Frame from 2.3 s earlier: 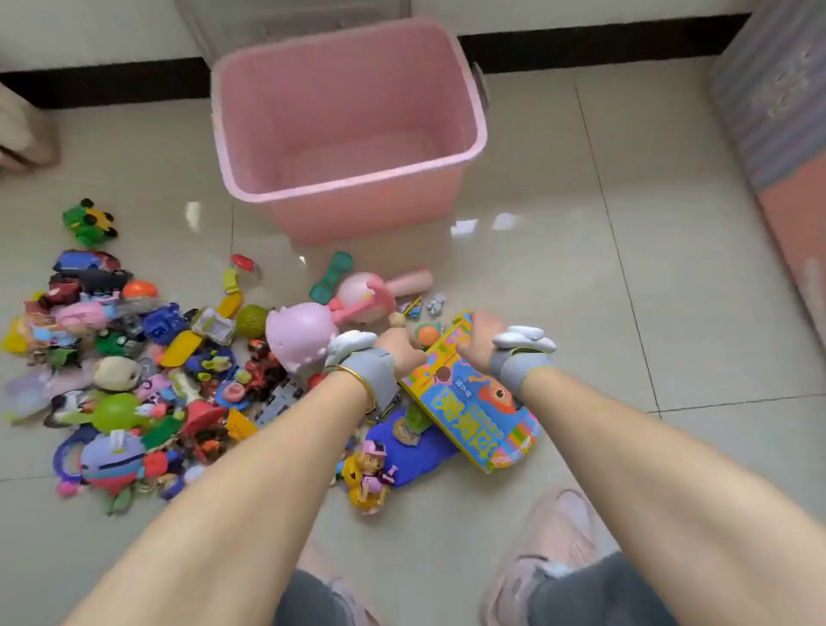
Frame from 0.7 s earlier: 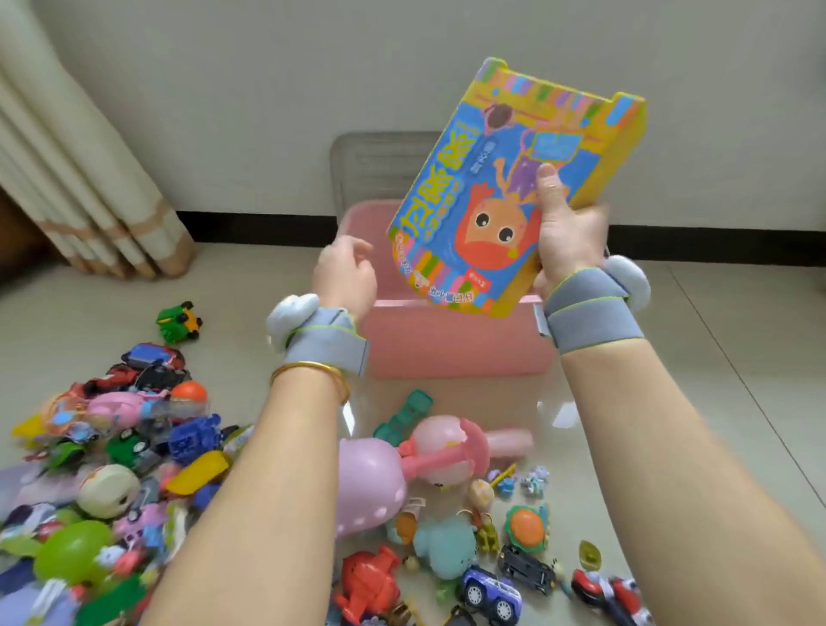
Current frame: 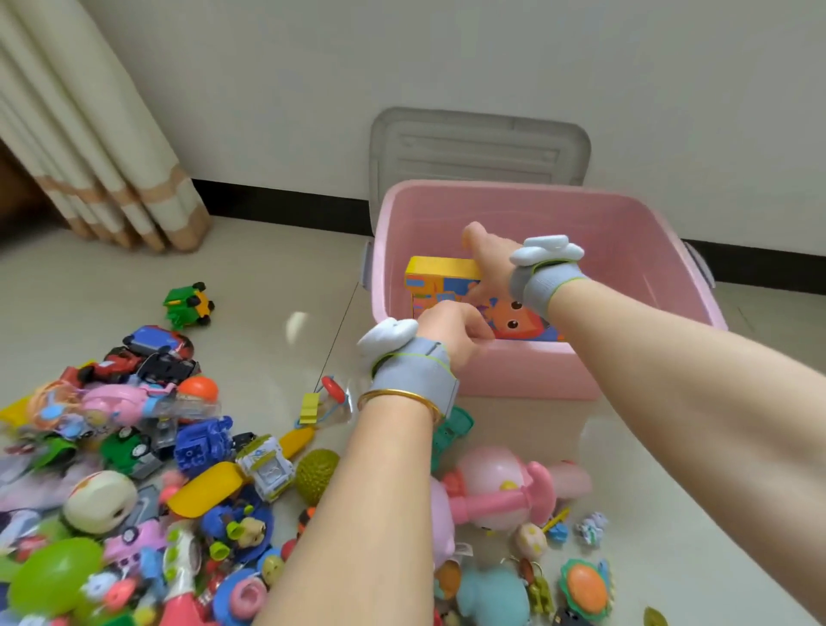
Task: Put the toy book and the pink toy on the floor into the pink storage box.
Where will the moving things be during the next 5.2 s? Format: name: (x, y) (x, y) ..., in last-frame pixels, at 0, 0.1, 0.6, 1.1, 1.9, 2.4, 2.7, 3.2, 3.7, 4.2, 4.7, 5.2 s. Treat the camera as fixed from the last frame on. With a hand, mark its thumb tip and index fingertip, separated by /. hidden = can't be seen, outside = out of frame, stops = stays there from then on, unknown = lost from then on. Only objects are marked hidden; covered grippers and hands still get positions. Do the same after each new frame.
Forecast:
colorful toy book: (475, 294) (469, 301) (486, 319) (576, 366) stops
pink pig toy with T-handle: (444, 519) (444, 519) (444, 519) (444, 519) (505, 517) (622, 448) (614, 335) (628, 380) (635, 371) (610, 366) (650, 372) (650, 372)
left hand: (482, 346)/(494, 336) (482, 349)/(492, 342) (484, 367)/(493, 353) (473, 383)/(488, 369) (477, 385)/(488, 371) (473, 378)/(488, 381) (467, 390)/(486, 378) (471, 392)/(509, 381) (468, 423)/(508, 410) (468, 415)/(501, 401) (468, 383)/(501, 371) (464, 380)/(503, 370)
right hand: (463, 304)/(469, 255) (461, 305)/(467, 276) (505, 299)/(491, 283) (531, 446)/(518, 455) (549, 499)/(601, 494) (702, 443)/(725, 442) (664, 336)/(701, 371) (596, 343)/(622, 366) (630, 284)/(636, 283) (643, 325)/(658, 299) (578, 440)/(562, 470) (547, 510)/(534, 481)

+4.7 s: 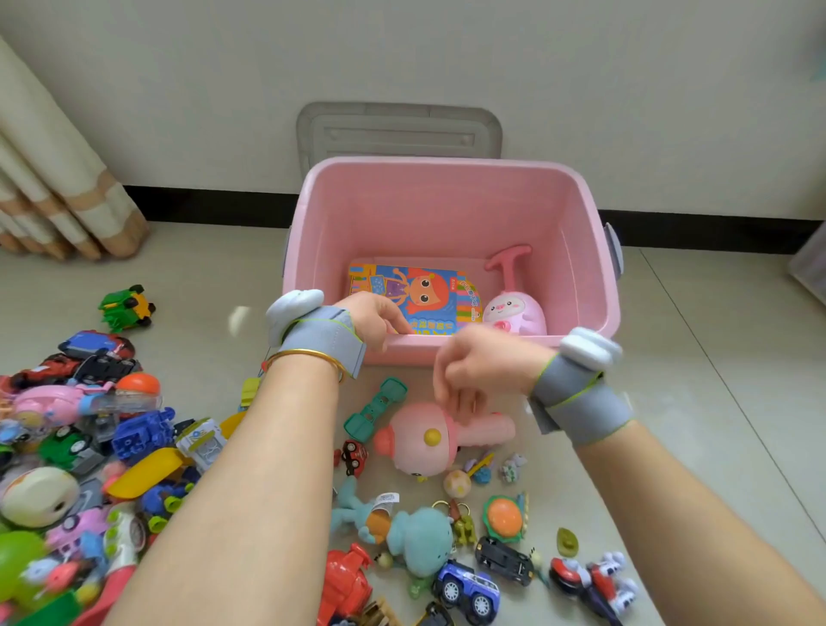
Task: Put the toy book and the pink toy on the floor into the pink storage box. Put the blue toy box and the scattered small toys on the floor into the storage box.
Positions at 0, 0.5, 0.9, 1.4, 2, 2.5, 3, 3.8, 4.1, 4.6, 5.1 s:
pink storage box: (452, 261) (452, 261) (450, 259) (451, 259) (456, 263) (455, 262) (450, 282) stops
pink chick microphone toy: (429, 438) (416, 438) (399, 448) (468, 314) (498, 271) (482, 267) stops
red and silver toy tool: (682, 571) (682, 571) (682, 571) (682, 571) (682, 571) (682, 571) (682, 571) (682, 571) (682, 571) (584, 562) (487, 552)
bunch of small toys with burger and teal dumbbell: (505, 518) (505, 518) (505, 518) (505, 518) (505, 518) (505, 518) (505, 518) (505, 518) (476, 478) (439, 455) (439, 455)
left hand: (375, 343)/(408, 331) (371, 340)/(408, 329) (372, 344)/(409, 332) (374, 357)/(403, 349) (376, 359)/(407, 346) (376, 320)/(411, 312) (396, 291)/(408, 272) (492, 472)/(481, 429) (478, 475)/(481, 442) (495, 447)/(499, 431) (440, 481)/(435, 462)
right hand: (461, 375)/(443, 400) (465, 452)/(455, 430) (432, 425)/(443, 408) (523, 334)/(530, 313) (466, 264)/(468, 271) (475, 285)/(467, 281) (491, 286)/(473, 278) (559, 512)/(566, 513) (498, 476)/(496, 463) (654, 550)/(655, 533) (470, 538)/(483, 529)

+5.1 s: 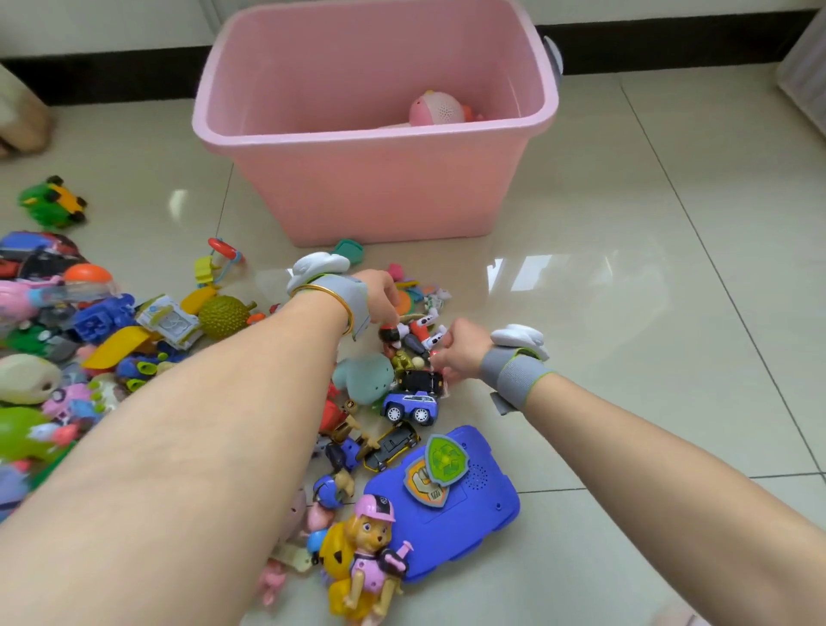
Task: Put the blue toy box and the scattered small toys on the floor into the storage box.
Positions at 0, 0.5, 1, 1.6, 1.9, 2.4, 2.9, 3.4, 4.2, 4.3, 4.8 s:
pink storage box: (379, 123) (379, 123) (379, 123) (379, 123) (371, 114) (376, 103) (374, 98) (372, 99) (376, 112) stops
blue toy box: (441, 501) (442, 517) (452, 501) (379, 204) (368, 8) (296, 58) (323, 111) (332, 115) stops
bunch of small toys with burger and teal dumbbell: (410, 316) (410, 316) (410, 316) (410, 316) (410, 316) (410, 316) (410, 316) (410, 316) (410, 316) (410, 316) (348, 311)
left hand: (396, 320)/(392, 307) (397, 301)/(394, 295) (395, 266)/(390, 269) (275, 85)/(304, 87) (292, 128)/(310, 120) (319, 149)/(328, 143) (324, 152)/(334, 145) (327, 154)/(331, 140) (322, 287)/(321, 256) (331, 298)/(333, 259) (328, 308)/(337, 286)
right hand: (430, 366)/(441, 357) (428, 506)/(430, 440) (417, 488)/(437, 440) (346, 167)/(393, 150) outside (310, 57)/(311, 28) (370, 98)/(372, 106) outside/(324, 38) (371, 282)/(391, 254) (363, 283)/(386, 276) (429, 276)/(431, 279)

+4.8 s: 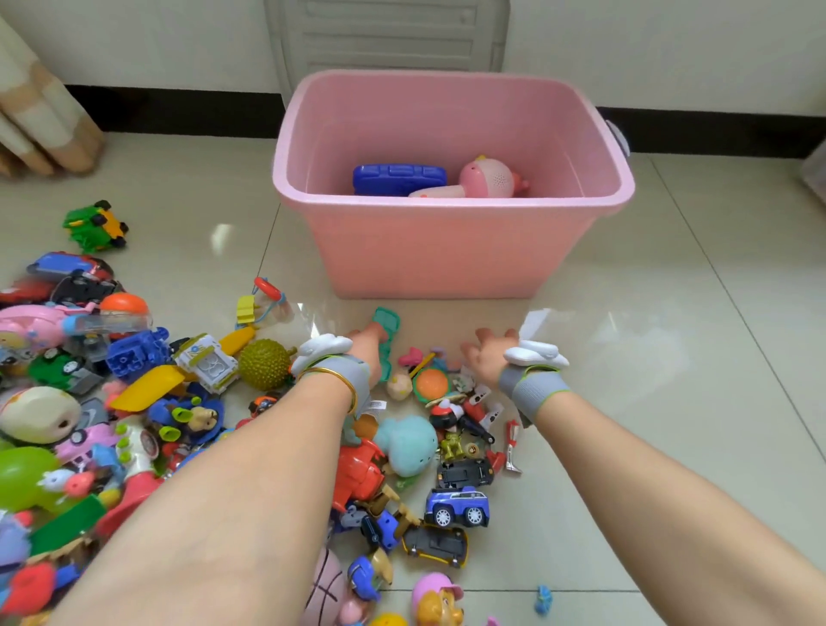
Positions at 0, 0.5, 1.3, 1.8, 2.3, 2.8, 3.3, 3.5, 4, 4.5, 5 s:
bunch of small toys with burger and teal dumbbell: (431, 385) (421, 391) (405, 361) (376, 341) (181, 174) outside (506, 141) (506, 141) hidden hidden hidden
teal plush keychain doll: (400, 441) (400, 441) (403, 454) (401, 443) (260, 323) (367, 273) (449, 236) (442, 193) (535, 95) (414, 187) (414, 187)
left hand: (371, 362)/(380, 339) (348, 386)/(343, 342) (402, 381)/(372, 324) (390, 357)/(359, 309) (240, 205)/(200, 126) (452, 86)/outside (491, 126)/(437, 34) (427, 89)/(415, 13) (428, 78)/(413, 36) (458, 200)/(461, 198) (435, 457)/(427, 407)
right hand: (480, 339)/(478, 341) (443, 348)/(459, 358) (408, 320)/(407, 337) (375, 294)/(360, 319) (184, 83)/(169, 139) outside (556, 118)/(540, 140) (505, 119)/(491, 103) (540, 73)/(537, 69) (547, 148)/(541, 119) (500, 420)/(503, 408)

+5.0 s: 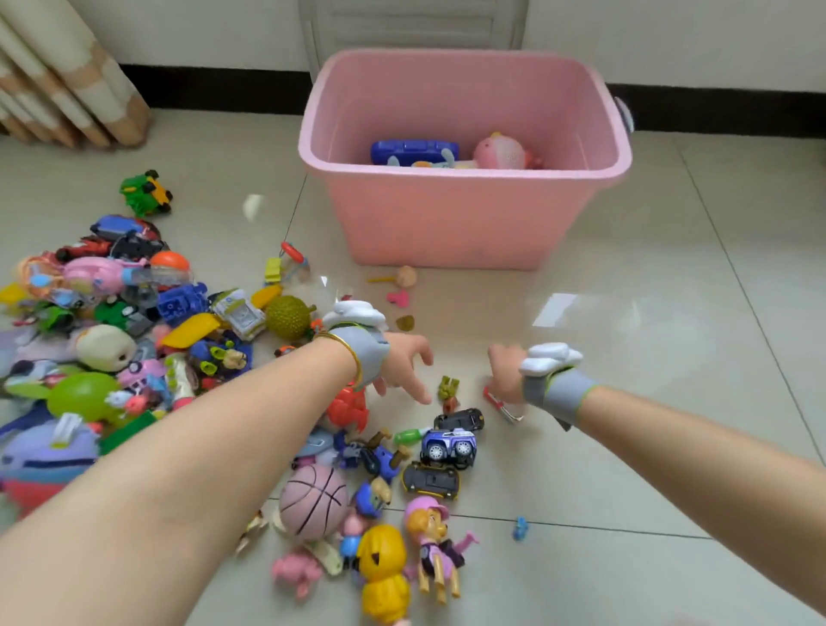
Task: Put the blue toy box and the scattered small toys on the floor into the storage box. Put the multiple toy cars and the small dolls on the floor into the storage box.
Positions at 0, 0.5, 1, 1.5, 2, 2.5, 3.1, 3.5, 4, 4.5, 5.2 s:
red and silver toy tool: (501, 405) (477, 392) (455, 379) hidden hidden hidden hidden hidden hidden hidden hidden
bunch of toy cars and dolls with yellow doll: (413, 484) (413, 484) (407, 465) (405, 366) (424, 371) (406, 365) (405, 333) (370, 302) (253, 172) (508, 71) (486, 134)
yellow and black toy car: (430, 480) (430, 480) (430, 480) (440, 433) (448, 394) (446, 406) (466, 407) stops
puppy figure with pink helmet: (435, 545) (435, 545) (434, 483) (430, 439) (426, 387) (418, 386) (424, 455) stops
left hand: (430, 400)/(428, 361) (416, 429)/(424, 361) (390, 374)/(394, 329) (363, 314)/(354, 289) (414, 386)/(363, 317) (407, 386)/(386, 299) (418, 323)/(380, 284) (382, 297)/(334, 247) (253, 177)/(170, 100) (488, 97)/outside (427, 164)/(443, 158)
right hand: (493, 376)/(497, 368) (450, 392)/(442, 385) (399, 558)/(398, 562) (374, 413)/(365, 403) (465, 319)/(493, 321) (405, 309)/(422, 314) (417, 276)/(414, 295) (377, 242)/(377, 260) (235, 80)/(238, 100) (543, 38)/(526, 57) (512, 177)/(491, 164)

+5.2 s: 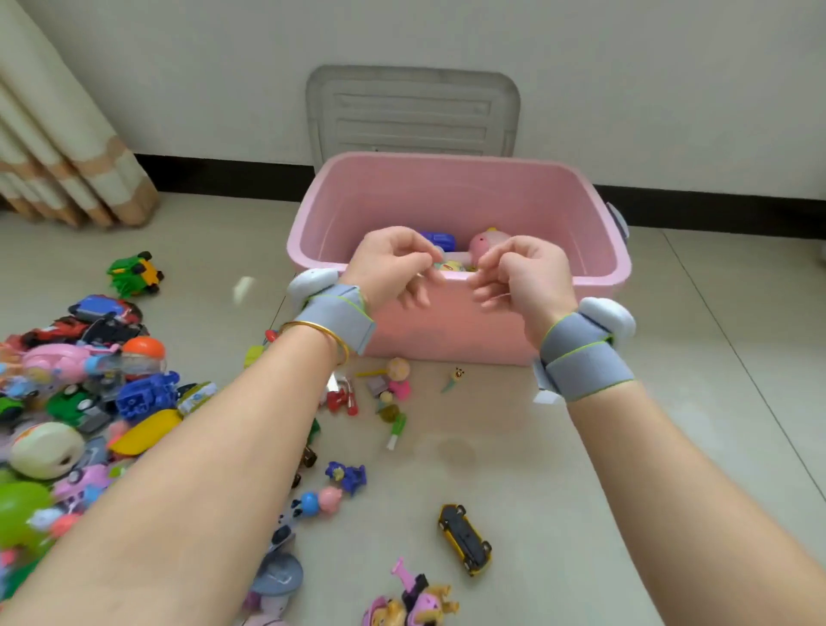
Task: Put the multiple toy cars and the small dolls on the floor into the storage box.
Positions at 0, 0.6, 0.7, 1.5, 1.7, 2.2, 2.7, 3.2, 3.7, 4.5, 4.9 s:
bunch of toy cars and dolls with yellow doll: (483, 231) (469, 269) (469, 269) hidden hidden hidden hidden hidden hidden hidden hidden
handful of tiny toy pieces: (391, 391) (391, 391) (386, 395) (396, 406) (394, 413) (345, 328) (452, 209) hidden hidden hidden hidden
bunch of orange, black and blue small figures: (302, 466) (302, 466) (302, 466) (302, 466) (302, 466) (302, 466) (302, 466) (302, 466) (302, 466) (309, 461) (310, 442)
left hand: (420, 265)/(438, 261) (352, 399)/(343, 348) (369, 424)/(348, 364) (390, 438)/(375, 401) (399, 431)/(381, 399) (334, 344)/(329, 305) (425, 211)/(419, 162) (412, 233)/(412, 233) (311, 429)/(309, 398) (302, 508)/(290, 422) (308, 473)/(319, 407)
right hand: (510, 282)/(488, 269) (416, 372)/(423, 360) (397, 364)/(405, 363) (401, 376)/(396, 394) (393, 384)/(392, 396) (349, 292)/(339, 308) (480, 179)/(458, 192) (459, 257)/(443, 243) (380, 427)/(372, 421) (336, 458)/(324, 434) (342, 449)/(322, 423)

